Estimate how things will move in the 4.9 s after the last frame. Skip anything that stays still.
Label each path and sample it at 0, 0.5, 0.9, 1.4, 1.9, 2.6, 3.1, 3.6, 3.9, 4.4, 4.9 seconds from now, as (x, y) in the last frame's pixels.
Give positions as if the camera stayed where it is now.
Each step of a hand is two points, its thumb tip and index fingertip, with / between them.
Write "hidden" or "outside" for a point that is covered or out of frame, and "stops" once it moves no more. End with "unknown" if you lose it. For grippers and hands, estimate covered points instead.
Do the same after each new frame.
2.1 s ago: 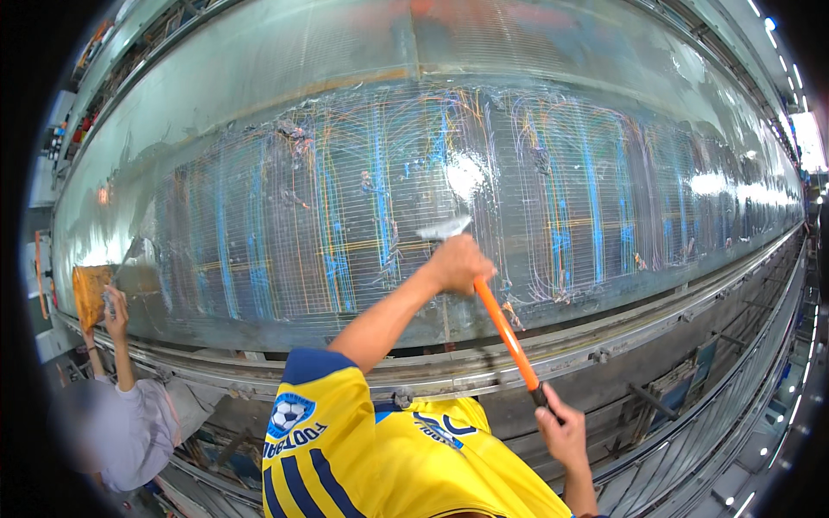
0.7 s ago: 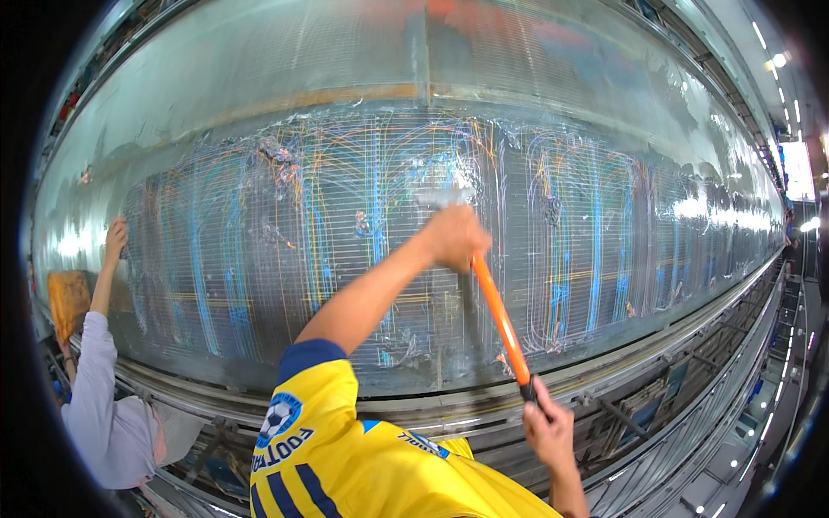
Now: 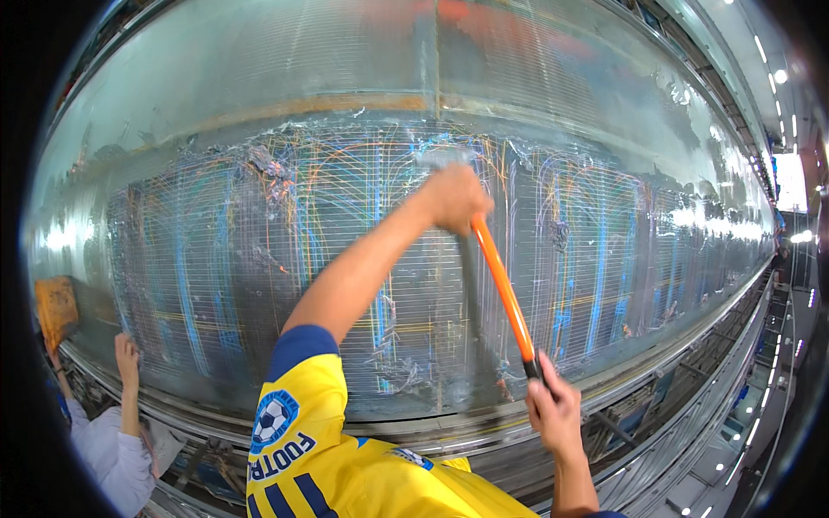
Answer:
long orange-handled scraper: (499, 275) (491, 226) (493, 381) (495, 436) (506, 408) (506, 414) (505, 278) (504, 282) (512, 318) (497, 300) (486, 454)
left hand: (465, 220)/(464, 213) (457, 165)/(451, 161) (481, 324)/(458, 318) (492, 394)/(472, 390) (500, 367)/(480, 363) (505, 366)/(483, 364) (491, 229)/(469, 223) (489, 231)/(468, 225) (505, 265)/(481, 257) (476, 241)/(443, 231) (472, 420)/(446, 420)
right hand: (532, 386)/(536, 357) (525, 334)/(529, 298) (524, 464)/(529, 437) (516, 502)/(524, 482) (526, 486)/(532, 464) (528, 486)/(534, 465) (545, 388)/(549, 356) (540, 392)/(546, 361) (550, 416)/(554, 385) (547, 394)/(549, 358) (539, 504)/(540, 484)

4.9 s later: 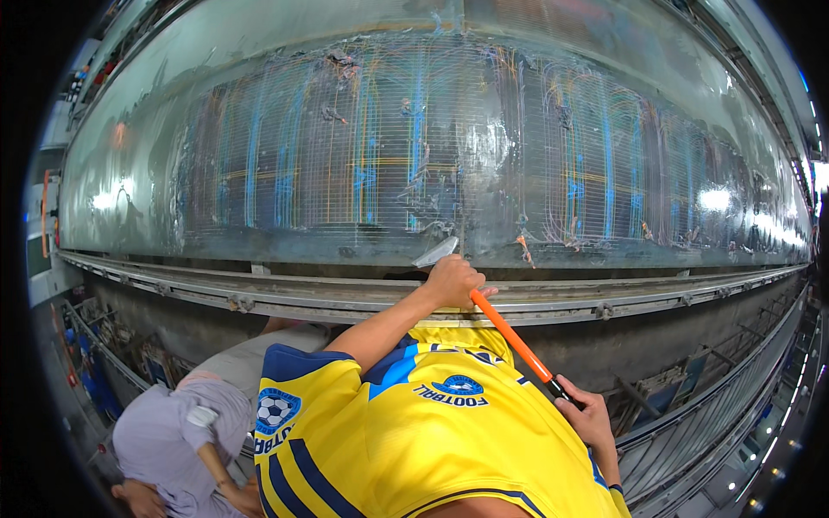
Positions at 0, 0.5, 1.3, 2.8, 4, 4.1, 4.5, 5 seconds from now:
long orange-handled scraper: (504, 329) (503, 259) (322, 295) (315, 308) (290, 98) (289, 74) (290, 100) (315, 321)
left hand: (493, 292)/(467, 289) (477, 211)/(461, 212) (294, 346)/(282, 346) (248, 385)/(244, 367) (194, 124)/(196, 119) (206, 89)/(207, 89) (221, 146)/(219, 139) (254, 397)/(246, 386)
right hand: (557, 406)/(560, 380) (567, 354)/(570, 323) (360, 277)/(335, 258) (338, 262)/(363, 265) (328, 79)/(347, 90) (332, 55)/(350, 66) (323, 72)/(339, 76) (334, 281)/(360, 279)

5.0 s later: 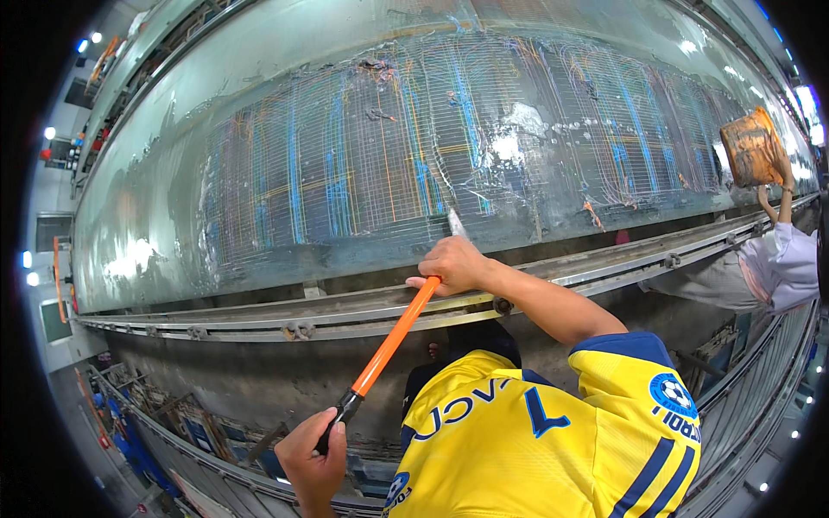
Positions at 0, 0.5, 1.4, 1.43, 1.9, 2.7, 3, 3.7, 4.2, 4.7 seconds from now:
long orange-handled scraper: (402, 326) (395, 315) (314, 113) (311, 108) (295, 166) (351, 204) (314, 104) (391, 305) (417, 303) (334, 160)
left hand: (340, 433)/(328, 421) (321, 411)/(315, 383) (185, 138)/(184, 113) (185, 131)/(184, 109) (240, 244)/(227, 232) (241, 254)/(231, 222) (195, 120)/(190, 105) (333, 415)/(325, 390) (347, 407)/(332, 381) (198, 205)/(193, 181)
right hand: (409, 284)/(438, 277) (413, 268)/(439, 268) (353, 106)/(369, 117) (350, 101)/(366, 112) (326, 137)/(319, 136) (389, 180)/(412, 195) (355, 97)/(370, 108) (401, 255)/(427, 250) (428, 251)/(454, 257) (371, 146)/(388, 155)

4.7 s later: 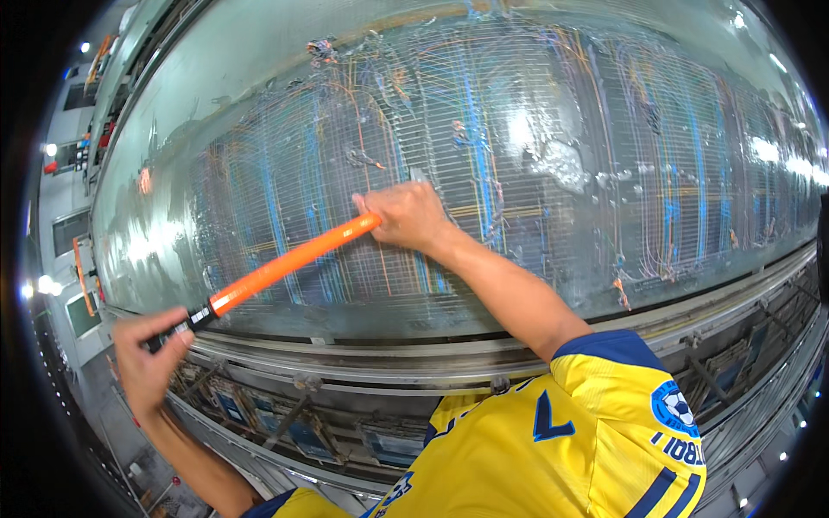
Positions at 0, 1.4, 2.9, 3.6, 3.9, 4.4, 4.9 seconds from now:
long orange-handled scraper: (308, 251) (339, 301) (350, 301) (406, 404) (410, 387) (333, 242) (344, 313)
left hand: (182, 345)/(167, 320) (213, 409)/(198, 392) (222, 431)/(207, 403) (353, 494)/(344, 482) (335, 497)/(327, 483) (171, 354)/(157, 325) (300, 430)/(286, 392)
right hand: (357, 207)/(379, 214) (374, 227)/(402, 242) (384, 233)/(412, 245) (416, 335)/(448, 332) (425, 304)/(456, 314) (382, 177)/(408, 197) (356, 234)/(387, 230)

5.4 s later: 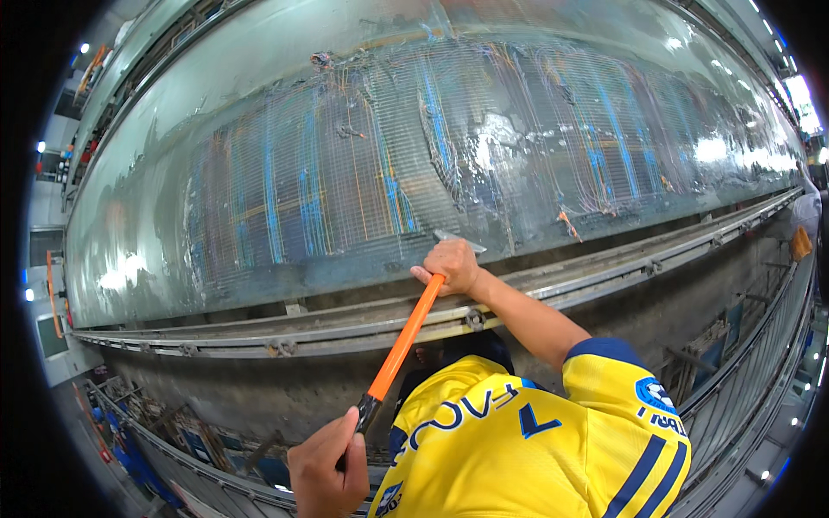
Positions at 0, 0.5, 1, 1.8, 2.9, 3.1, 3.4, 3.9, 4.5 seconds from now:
long orange-handled scraper: (412, 326) (358, 203) (329, 206) (402, 288) (343, 285) (334, 272) (255, 285) (267, 265) (306, 261)
left hand: (357, 435)/(352, 409) (243, 246)/(250, 225) (290, 317)/(288, 300) (359, 401)/(353, 371) (326, 386)/(314, 376) (359, 361)/(356, 369) (321, 338)/(325, 348) (323, 337)/(326, 348) (343, 356)/(337, 356)
right hand: (413, 270)/(440, 272) (379, 181)/(401, 192) (351, 163)/(365, 156) (402, 236)/(427, 240) (547, 167)/(567, 144) (480, 129)/(489, 103) (368, 229)/(355, 204) (354, 168)/(346, 141) (454, 181)/(449, 157)

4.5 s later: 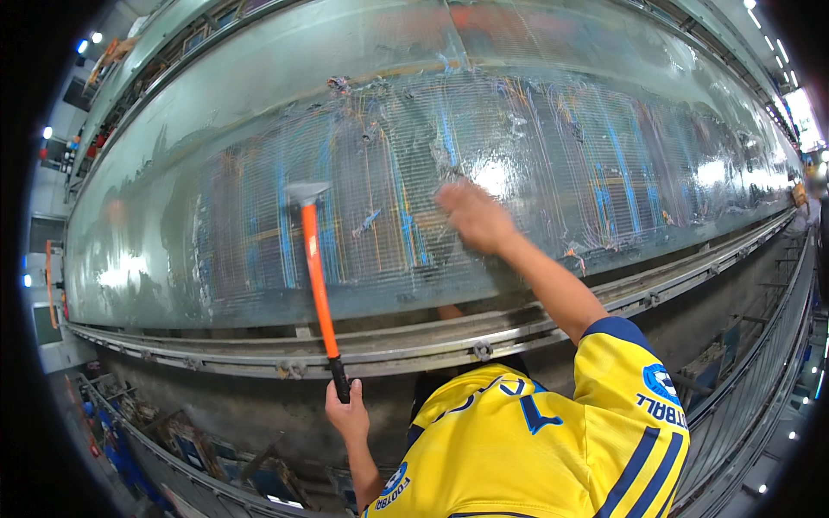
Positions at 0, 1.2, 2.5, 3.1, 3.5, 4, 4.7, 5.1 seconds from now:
long orange-handled scraper: (319, 286) (390, 179) (420, 331) (364, 115) (364, 123) (435, 351) (347, 128) (369, 154)
left hand: (353, 380)/(346, 379) (316, 236)/(315, 212) (357, 430)/(345, 410) (253, 111)/(246, 109) (321, 161)/(308, 154) (390, 460)/(385, 441) unknown
right hand: (465, 215)/(461, 191) (394, 157)/(414, 164) (423, 282)/(448, 286) (386, 113)/(401, 125) (388, 111)/(379, 106) (429, 301)/(454, 301) (400, 117)/(413, 126) (377, 137)/(382, 136)

